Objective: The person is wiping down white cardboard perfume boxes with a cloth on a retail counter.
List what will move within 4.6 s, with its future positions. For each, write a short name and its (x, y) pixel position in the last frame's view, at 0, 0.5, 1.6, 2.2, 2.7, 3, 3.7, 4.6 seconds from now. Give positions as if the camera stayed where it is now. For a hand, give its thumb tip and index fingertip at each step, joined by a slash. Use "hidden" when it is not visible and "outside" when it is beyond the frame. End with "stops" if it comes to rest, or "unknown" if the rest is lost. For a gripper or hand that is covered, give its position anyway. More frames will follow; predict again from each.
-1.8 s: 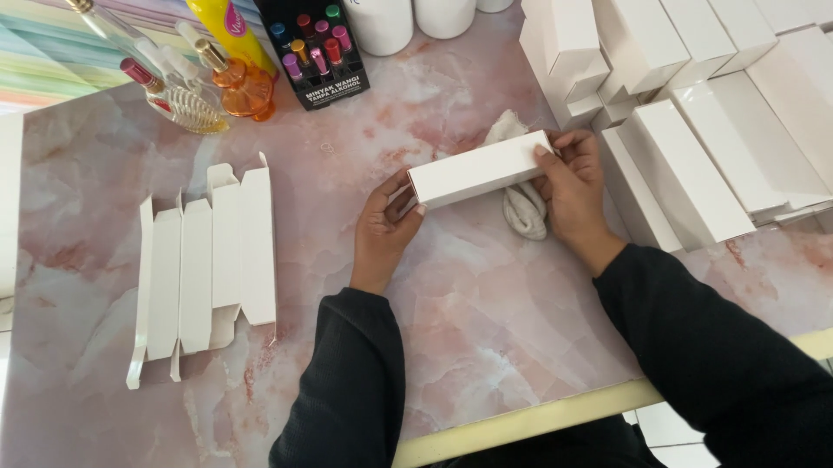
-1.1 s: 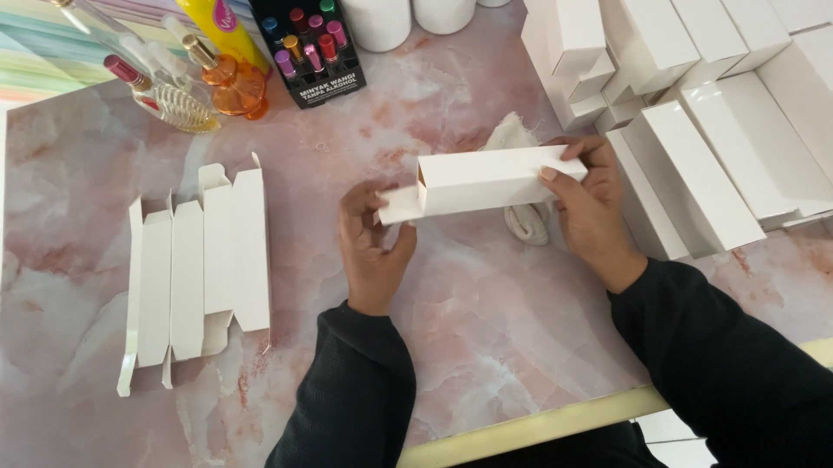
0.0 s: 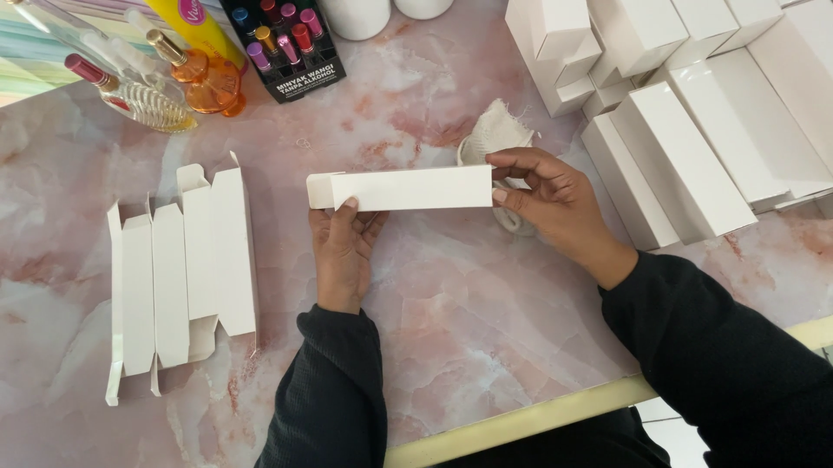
slim white cardboard perfume box: (410, 189) (417, 188) (515, 185) (522, 177) (521, 184) (484, 195) (443, 200) (440, 187)
white wiping cloth: (496, 146) (496, 146) (496, 146) (496, 146) (496, 146) (497, 158) (499, 184) (444, 244)
left hand: (353, 198)/(335, 187) (353, 201)/(336, 185) (462, 255)/(448, 219) (455, 248)/(434, 226) (434, 232)/(396, 202) (462, 245)/(440, 214) (434, 238)/(425, 230) (484, 288)/(465, 258)
right hand: (496, 194)/(494, 160) (521, 180)/(530, 137) (543, 145)/(544, 143) (550, 138)/(552, 127) (537, 153)/(546, 127) (498, 221)/(503, 175) (527, 174)/(518, 151) (445, 245)/(435, 228)

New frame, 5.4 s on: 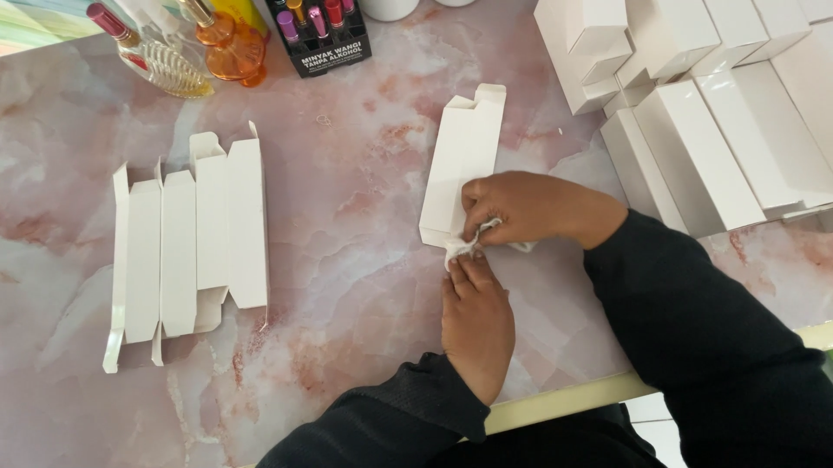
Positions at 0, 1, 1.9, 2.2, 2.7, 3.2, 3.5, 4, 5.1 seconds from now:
white wiping cloth: (472, 241) (425, 234) (483, 122) (493, 222) (468, 244) (446, 232) (432, 225) (458, 243) (445, 239)
left hand: (499, 290)/(476, 252) (501, 291)/(478, 258) (499, 292)/(475, 254) (502, 295)/(476, 256) (500, 298)/(476, 263) (502, 293)/(476, 258) (503, 296)/(477, 259) (499, 291)/(472, 250) (482, 281)/(474, 258)
right hand: (478, 244)/(469, 246) (430, 233)/(434, 232) (489, 135)/(486, 124) (502, 219)/(488, 219) (483, 231)/(477, 243) (499, 152)/(493, 139) (445, 228)/(432, 218) (466, 246)/(473, 252) (463, 236)/(447, 244)

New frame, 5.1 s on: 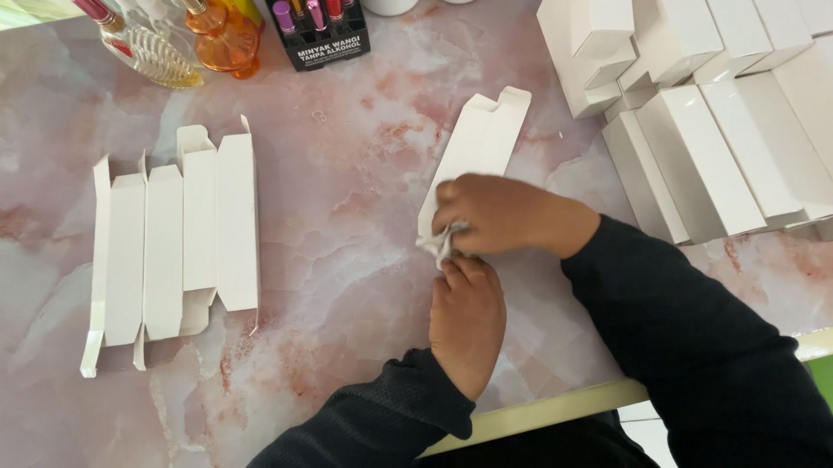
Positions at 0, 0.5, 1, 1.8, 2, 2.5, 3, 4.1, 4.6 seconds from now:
white wiping cloth: (441, 241) (444, 156) (495, 114) (465, 244) (482, 167) (438, 242) (434, 181) (502, 109) (445, 160)
right hand: (459, 238)/(443, 245) (466, 171)/(446, 157) (506, 127)/(502, 106) (487, 241)/(491, 254) (482, 171)/(477, 158) (443, 245)/(437, 245) (454, 193)/(437, 191) (511, 125)/(507, 106) (458, 171)/(447, 162)

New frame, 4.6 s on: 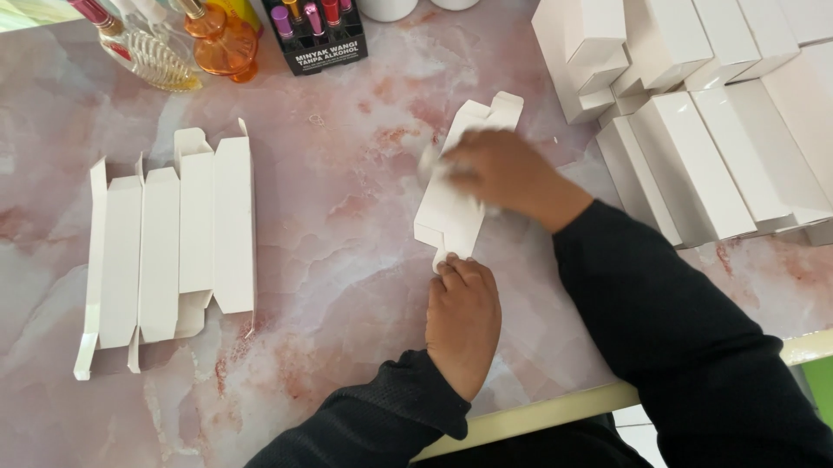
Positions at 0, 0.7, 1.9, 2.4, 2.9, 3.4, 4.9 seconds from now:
slim white cardboard perfume box: (462, 181) (467, 179) (480, 200) (479, 200) (474, 205) (470, 206) (480, 214)
white wiping cloth: (437, 165) (496, 129) (461, 228) (512, 128) (520, 212) (447, 189) (513, 264)
left hand: (466, 288)/(464, 261) (469, 286)/(467, 263) (459, 260)/(437, 213) (463, 282)/(475, 256) (474, 295)/(468, 279) (471, 313)/(472, 286) (439, 250)/(459, 226)
right hand: (450, 175)/(440, 167) (503, 136)/(494, 115) (474, 237)/(463, 229) (517, 142)/(507, 132) (481, 165)/(473, 164) (445, 189)/(454, 203) (505, 254)/(483, 255)

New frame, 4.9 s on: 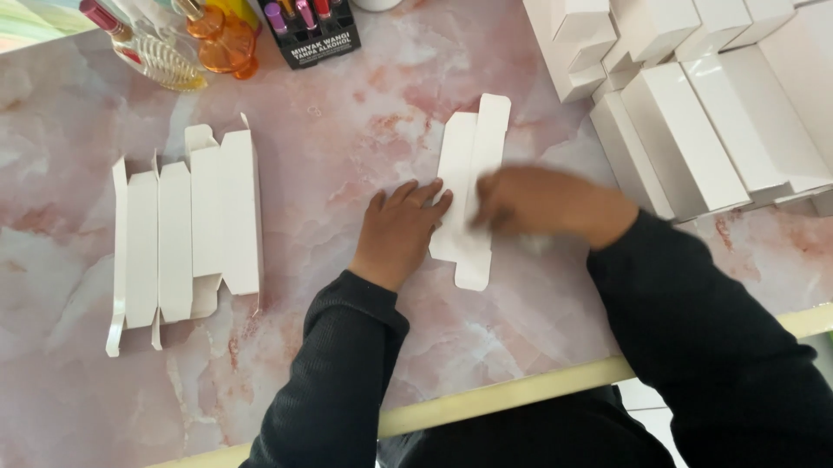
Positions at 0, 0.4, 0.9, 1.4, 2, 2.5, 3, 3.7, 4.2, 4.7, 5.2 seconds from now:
slim white cardboard perfume box: (469, 189) (466, 183) (466, 183) (463, 184) (465, 184) (464, 179) (463, 180) (465, 180) (461, 178) (452, 176) (462, 177)
white wiping cloth: (501, 235) (481, 226) (492, 109) (448, 136) (422, 241) (477, 125) (487, 190) (475, 232) (490, 170) (470, 137) (461, 118)
left hand: (429, 224)/(449, 201) (427, 220)/(447, 195) (427, 223)/(445, 189) (427, 223)/(430, 181) (422, 208)/(433, 187) (438, 224)/(432, 182) (450, 235)/(457, 214) (433, 248)/(444, 201) (467, 252)/(463, 218) (482, 268)/(492, 230) (472, 275)/(492, 231)
right hand: (492, 226)/(472, 228) (495, 217)/(477, 224) (509, 117)/(496, 107) (456, 138)/(456, 135) (427, 255)/(422, 253) (477, 128)/(474, 121) (468, 205)/(464, 197) (480, 236)/(469, 231) (488, 172)/(482, 164) (464, 151)/(457, 126) (467, 113)/(463, 110)

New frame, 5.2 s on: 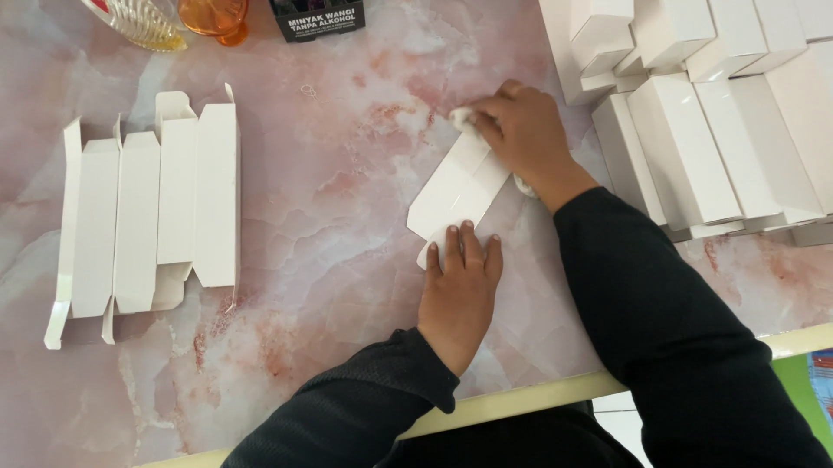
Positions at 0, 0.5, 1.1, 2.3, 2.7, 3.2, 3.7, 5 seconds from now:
slim white cardboard perfume box: (465, 183) (464, 181) (472, 175) (482, 157) (456, 153) (456, 159) (456, 163) (442, 157)
white wiping cloth: (469, 122) (482, 138) (456, 208) (533, 122) (434, 197) (457, 74) (470, 113) (458, 201)
left hand: (467, 285)/(492, 242) (457, 255)/(480, 215) (436, 207)/(448, 190) (461, 223)/(449, 154) (436, 212)/(416, 153) (438, 211)/(423, 151) (433, 203)/(429, 149) (420, 199)/(410, 134)
right hand: (476, 117)/(471, 114) (481, 146)/(476, 131) (470, 231)/(463, 214) (546, 100)/(531, 87) (441, 206)/(433, 199) (470, 74)/(461, 66) (483, 122)/(474, 116) (470, 206)/(464, 200)

